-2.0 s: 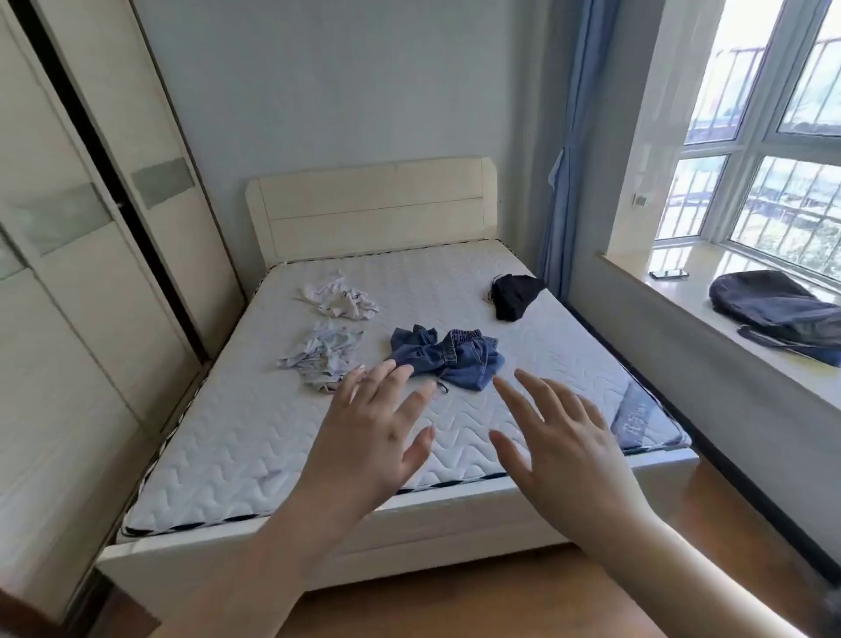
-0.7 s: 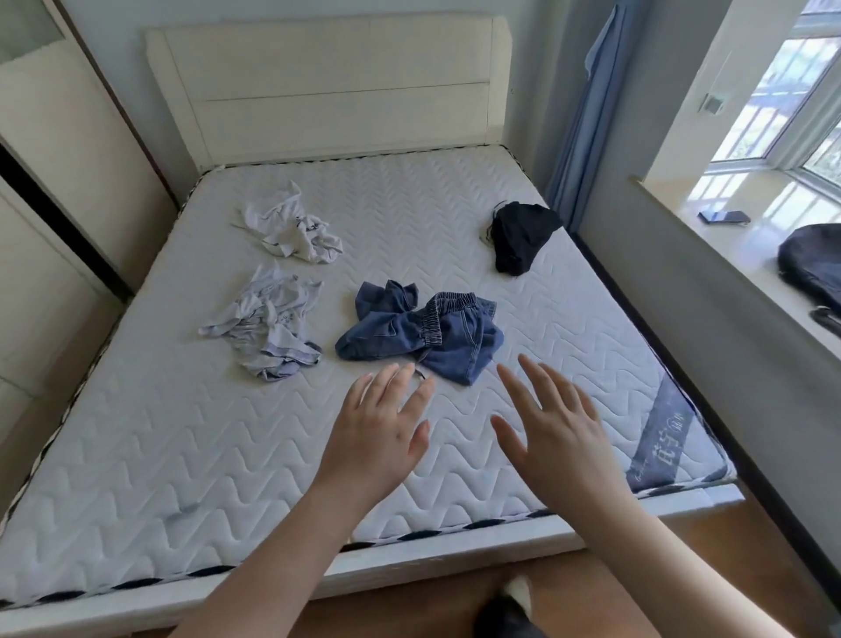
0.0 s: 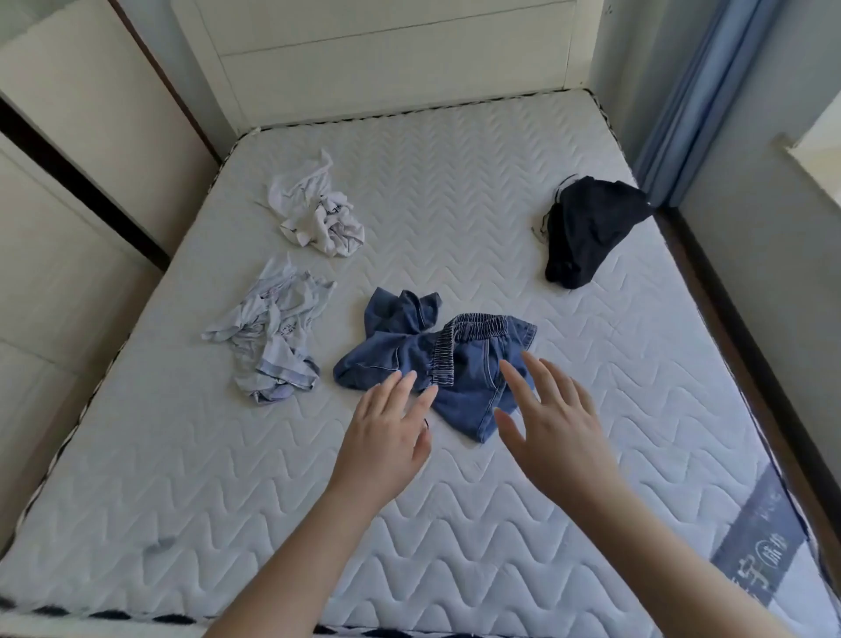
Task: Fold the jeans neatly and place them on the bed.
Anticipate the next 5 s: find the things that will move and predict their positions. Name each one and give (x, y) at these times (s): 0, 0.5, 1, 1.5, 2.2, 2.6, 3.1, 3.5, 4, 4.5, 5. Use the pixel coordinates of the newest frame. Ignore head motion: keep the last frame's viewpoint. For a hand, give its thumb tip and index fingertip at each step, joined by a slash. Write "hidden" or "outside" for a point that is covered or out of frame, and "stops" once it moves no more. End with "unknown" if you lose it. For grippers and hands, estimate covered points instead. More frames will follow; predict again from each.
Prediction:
blue denim jeans: (440, 362) (440, 362) (440, 362) (433, 359) (467, 381) (479, 382) (458, 391) (455, 399) (446, 427) (452, 413) (453, 431)
left hand: (421, 433)/(426, 391) (434, 391)/(436, 357) (445, 390)/(447, 351) (432, 368)/(429, 360) (393, 349)/(396, 362) (341, 290)/(370, 305) unknown
right hand: (496, 409)/(509, 363) (477, 354)/(485, 327) (483, 334)/(491, 311) (484, 342)/(488, 343) (558, 358)/(545, 364) (637, 307)/(599, 315) (591, 285)/(547, 306) (536, 300)/(480, 321) (474, 327)/(430, 323) (542, 289)/(503, 309) (502, 335)/(489, 323)

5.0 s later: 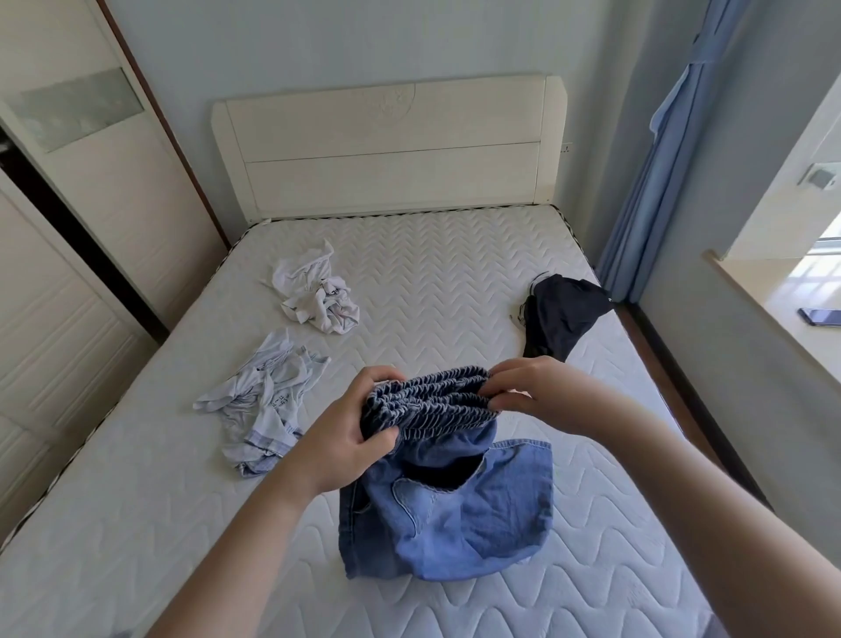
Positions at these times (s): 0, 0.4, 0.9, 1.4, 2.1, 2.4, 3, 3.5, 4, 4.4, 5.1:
blue denim jeans: (444, 484) (448, 491) (448, 491) (466, 513) (478, 511) (479, 510) (433, 479) (469, 477) (561, 552) outside (485, 608)
left hand: (396, 429)/(407, 379) (396, 435)/(397, 380) (379, 427)/(391, 390) (404, 473)/(415, 428) (470, 461)/(465, 425) (470, 462)/(460, 421) (385, 439)/(394, 387) (319, 458)/(318, 424) (335, 471)/(337, 438) (344, 523)/(361, 486) outside/(300, 625)
right hand: (486, 399)/(474, 390) (487, 391)/(491, 390) (497, 456)/(498, 409) (494, 435)/(514, 407) (557, 435)/(543, 425) (549, 485)/(523, 502) (528, 462)/(511, 473) (624, 412)/(598, 413) outside/(768, 399) outside (509, 482)/(510, 501)

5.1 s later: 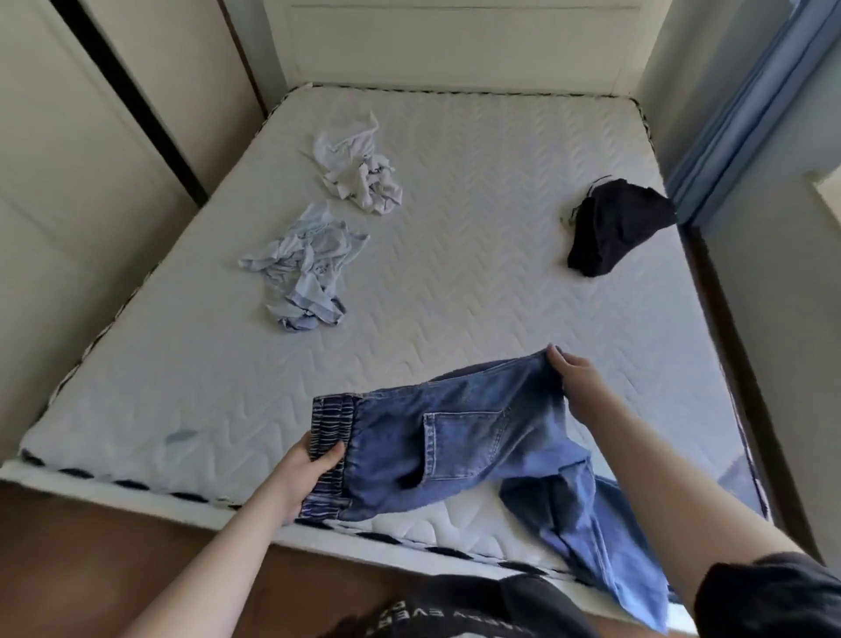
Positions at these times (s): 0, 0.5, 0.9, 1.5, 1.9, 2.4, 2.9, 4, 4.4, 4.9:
blue denim jeans: (506, 441) (396, 425) (339, 416) (343, 420) (353, 429) (354, 427) (368, 440) (410, 439) (415, 429) (420, 445)
left hand: (344, 443)/(342, 432) (251, 457)/(251, 450) (216, 423)/(217, 424) (228, 429)/(213, 390) (262, 415)/(260, 399) (256, 408)/(253, 386) (372, 437)/(381, 417) (494, 476)/(496, 462) (525, 448)/(523, 439) (502, 445)/(495, 447)
right hand: (543, 347)/(539, 366) (414, 367)/(412, 373) (364, 367)/(366, 372) (325, 379)/(332, 367) (313, 394)/(322, 385) (365, 377)/(368, 370) (455, 444)/(464, 434) (582, 521)/(588, 521) (496, 498)/(491, 484) (576, 536)/(596, 533)

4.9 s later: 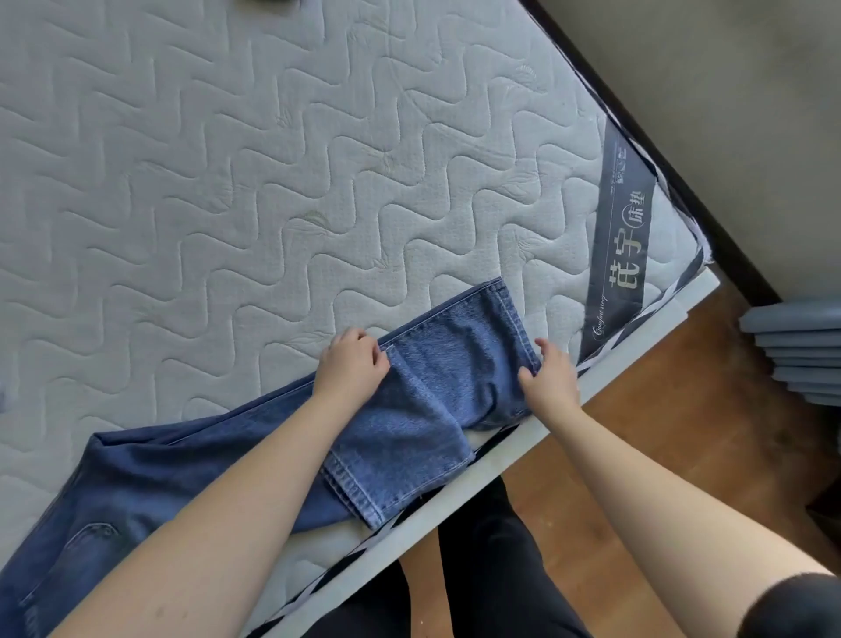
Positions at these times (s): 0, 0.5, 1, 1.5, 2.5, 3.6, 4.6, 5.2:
blue denim jeans: (282, 454) (349, 431) (359, 389) (365, 400) (379, 382) (264, 449) (292, 432) (315, 420)
left hand: (380, 352)/(374, 359) (412, 317)/(406, 318) (396, 248)/(390, 248) (395, 282)/(393, 276) (427, 268)/(424, 256) (82, 544)/(127, 502) (270, 364)/(264, 361) (347, 321)/(338, 314)
right hand: (523, 370)/(537, 344) (524, 354)/(537, 355) (518, 275)/(529, 265) (539, 302)/(553, 290) (506, 310)/(509, 302) (288, 449)/(289, 447) (391, 439)/(404, 452) (469, 363)/(478, 368)

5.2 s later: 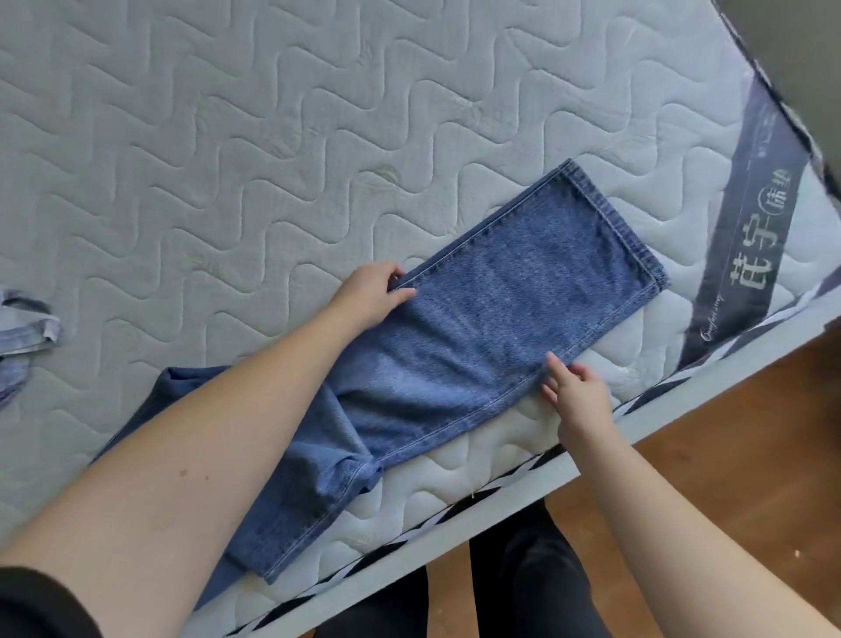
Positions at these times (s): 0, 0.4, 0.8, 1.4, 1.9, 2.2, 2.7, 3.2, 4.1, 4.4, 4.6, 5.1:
blue denim jeans: (368, 395) (418, 373) (439, 353) (383, 378) (346, 401) (344, 407) (319, 411) (298, 420) (283, 453) (291, 463) (291, 468) (346, 473)
left hand: (413, 290)/(403, 282) (532, 212)/(522, 201) (561, 172)/(565, 163) (399, 272)/(386, 259) (285, 358)/(274, 354) (277, 342)/(270, 344) (227, 439)/(207, 415) (166, 468)/(151, 465) (202, 443)/(213, 437) (202, 431)/(199, 412) (220, 438)/(205, 370) (394, 328)/(434, 300)
right hand: (548, 354)/(554, 361) (643, 267)/(644, 268) (650, 257)/(657, 260) (513, 358)/(515, 383) (389, 443)/(401, 462) (397, 453)/(406, 487) (336, 498)/(309, 470) (325, 480)/(305, 472) (405, 454)/(384, 446) (324, 551)/(337, 509) (387, 486)/(392, 458) (563, 437)/(572, 373)

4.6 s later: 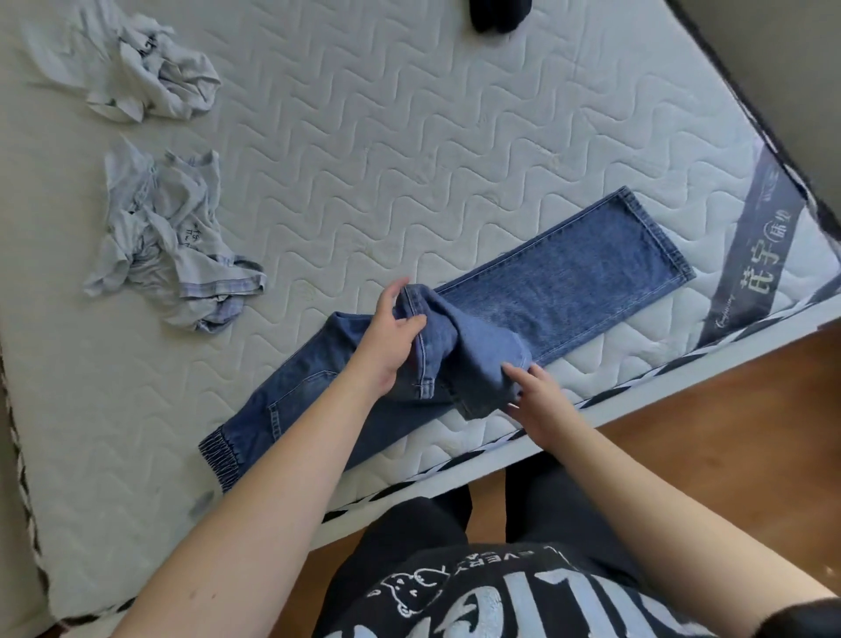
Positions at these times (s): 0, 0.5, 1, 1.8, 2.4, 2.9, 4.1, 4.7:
blue denim jeans: (447, 349) (484, 347) (525, 323) (533, 309) (539, 312) (485, 323) (434, 357) (431, 357)
left hand: (421, 319)/(415, 285) (516, 273)/(543, 256) (616, 205)/(599, 219) (625, 208)/(607, 193) (631, 190)/(621, 183) (480, 253)/(482, 246) (346, 328)/(341, 324) (350, 316)/(344, 317)
right hand: (499, 368)/(498, 359) (609, 344)/(616, 306) (672, 283)/(665, 286) (672, 272)/(689, 277) (681, 259)/(698, 275) (603, 268)/(611, 269) (388, 321)/(393, 310) (383, 316)/(396, 311)

